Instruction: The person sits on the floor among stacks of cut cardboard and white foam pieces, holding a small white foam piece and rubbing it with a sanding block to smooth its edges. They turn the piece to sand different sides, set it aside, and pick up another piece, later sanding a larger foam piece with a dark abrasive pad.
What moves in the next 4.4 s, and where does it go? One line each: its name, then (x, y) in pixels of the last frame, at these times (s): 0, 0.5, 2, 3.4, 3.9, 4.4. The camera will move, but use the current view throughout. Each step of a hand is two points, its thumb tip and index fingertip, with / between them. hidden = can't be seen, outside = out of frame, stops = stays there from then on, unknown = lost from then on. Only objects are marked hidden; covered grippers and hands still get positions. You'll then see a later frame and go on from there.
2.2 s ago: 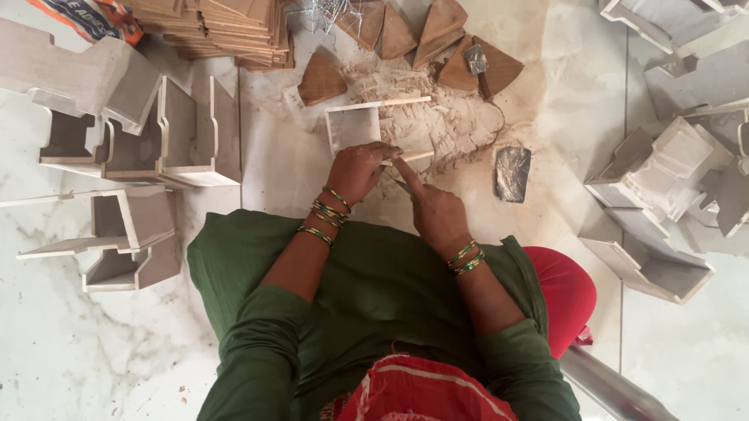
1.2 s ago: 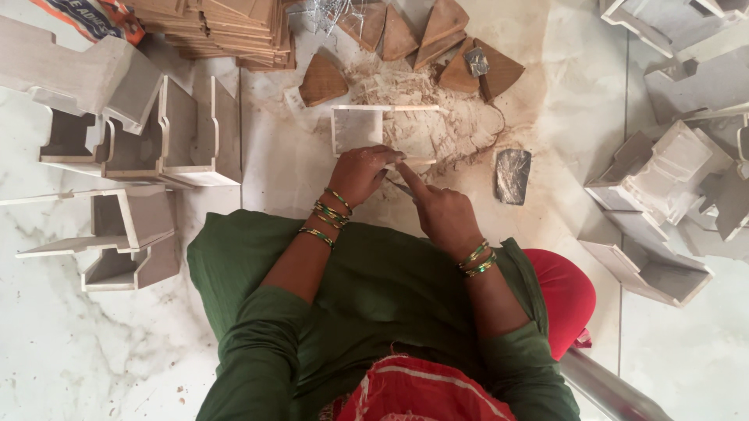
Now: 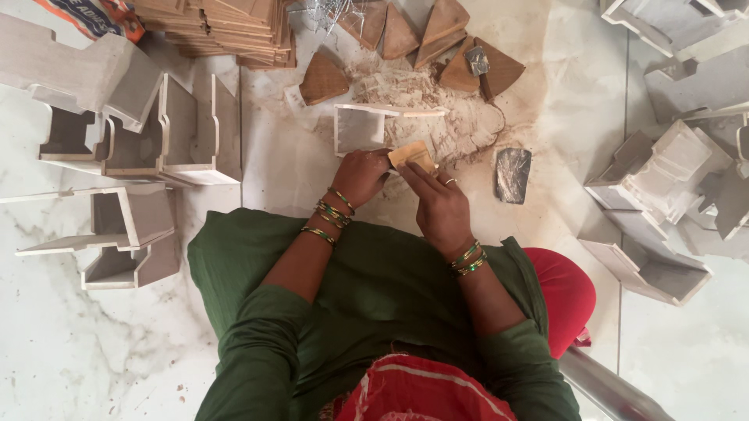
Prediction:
white U-shaped foam piece: (377, 132) (377, 132) (376, 132) (387, 154) (383, 142) (379, 123)
small yellow sandpaper: (412, 157) (420, 157) (417, 145) (466, 122) (471, 118) (404, 154)
left hand: (385, 172)/(392, 165) (384, 174)/(396, 164) (384, 154)/(378, 138) (383, 159)/(397, 116) (386, 136)/(349, 92) (399, 140)/(337, 102)
right hand: (427, 193)/(404, 166) (435, 188)/(412, 164) (434, 175)/(418, 151) (472, 155)/(463, 124) (478, 151)/(470, 124) (422, 184)/(408, 164)

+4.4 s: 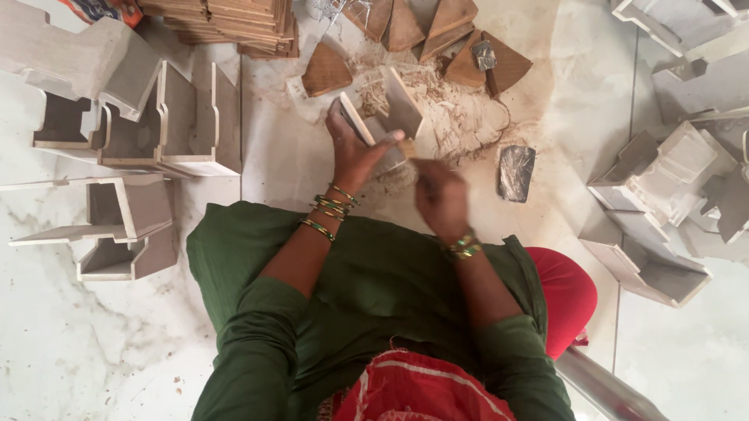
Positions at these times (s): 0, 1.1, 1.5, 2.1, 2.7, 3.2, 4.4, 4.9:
white U-shaped foam piece: (382, 117) (423, 159) (434, 176) (431, 169) (426, 160) (396, 128) (396, 144) (402, 150)
small yellow sandpaper: (407, 150) (408, 160) (419, 166) (416, 161) (412, 152) (412, 144) (380, 153) hidden
left hand: (402, 135)/(339, 94) (418, 181)/(384, 127) (425, 193)/(395, 140) (426, 187)/(392, 134) (420, 180)/(390, 126) (391, 157)/(352, 105) (357, 135)/(356, 114) (370, 140)/(368, 116)
right hand: (424, 180)/(411, 159) (384, 184)/(393, 149) (385, 183)/(385, 155) (381, 192)/(383, 173) (387, 186)/(389, 168) (416, 180)/(401, 148) (387, 189)/(378, 151) (390, 179)/(379, 148)

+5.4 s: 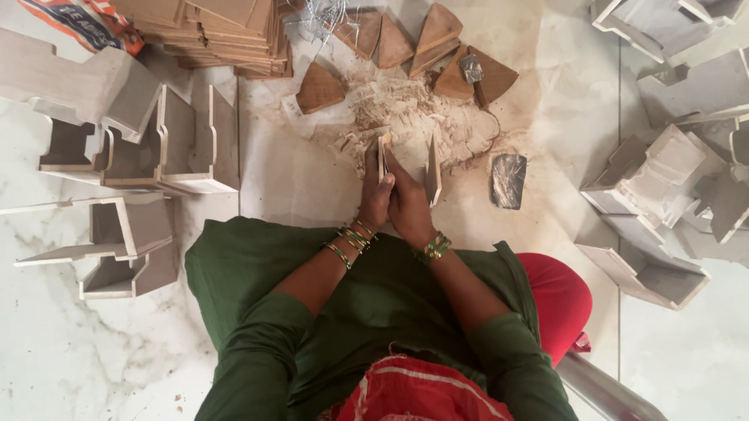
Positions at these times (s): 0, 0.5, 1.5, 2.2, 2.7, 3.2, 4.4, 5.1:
white U-shaped foam piece: (411, 164) (406, 164) (398, 169) (397, 165) (404, 161) (416, 167) (434, 186) (367, 137)
dark abrasive pad: hidden hidden (385, 180) (383, 193) hidden hidden (405, 145) (425, 164)
left hand: (392, 174)/(380, 134) (381, 162)/(372, 129) (363, 146)/(363, 125) (376, 164)/(364, 127) (390, 177)/(374, 130) (409, 194)/(385, 136) (421, 211)/(409, 147) (396, 152)/(356, 101)
right hand: (390, 181)/(389, 147) (389, 185)/(383, 155) (400, 214)/(382, 177) (385, 202)/(382, 195) (382, 183)/(375, 166) (372, 185)/(373, 161) (390, 174)/(389, 166) (435, 171)/(427, 164)

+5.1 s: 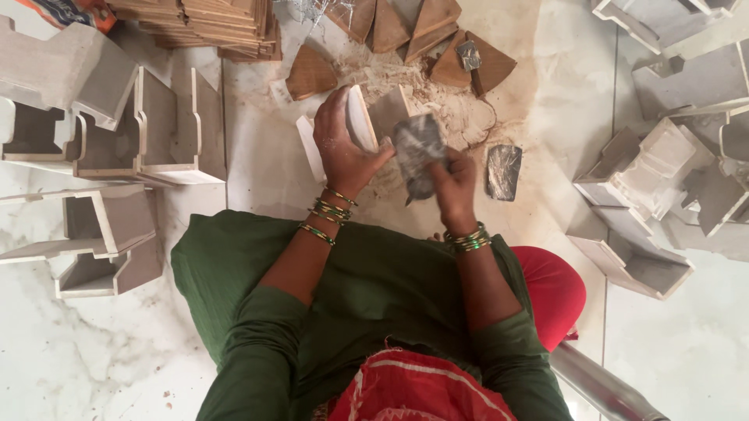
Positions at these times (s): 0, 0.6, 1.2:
white U-shaped foam piece: (360, 126) (376, 141) (399, 113)
left hand: (389, 141)/(349, 87) (409, 162)/(389, 99) (369, 138)/(327, 61)
right hand: (429, 162)/(421, 155) (416, 155)/(414, 149) (442, 148)/(440, 137)

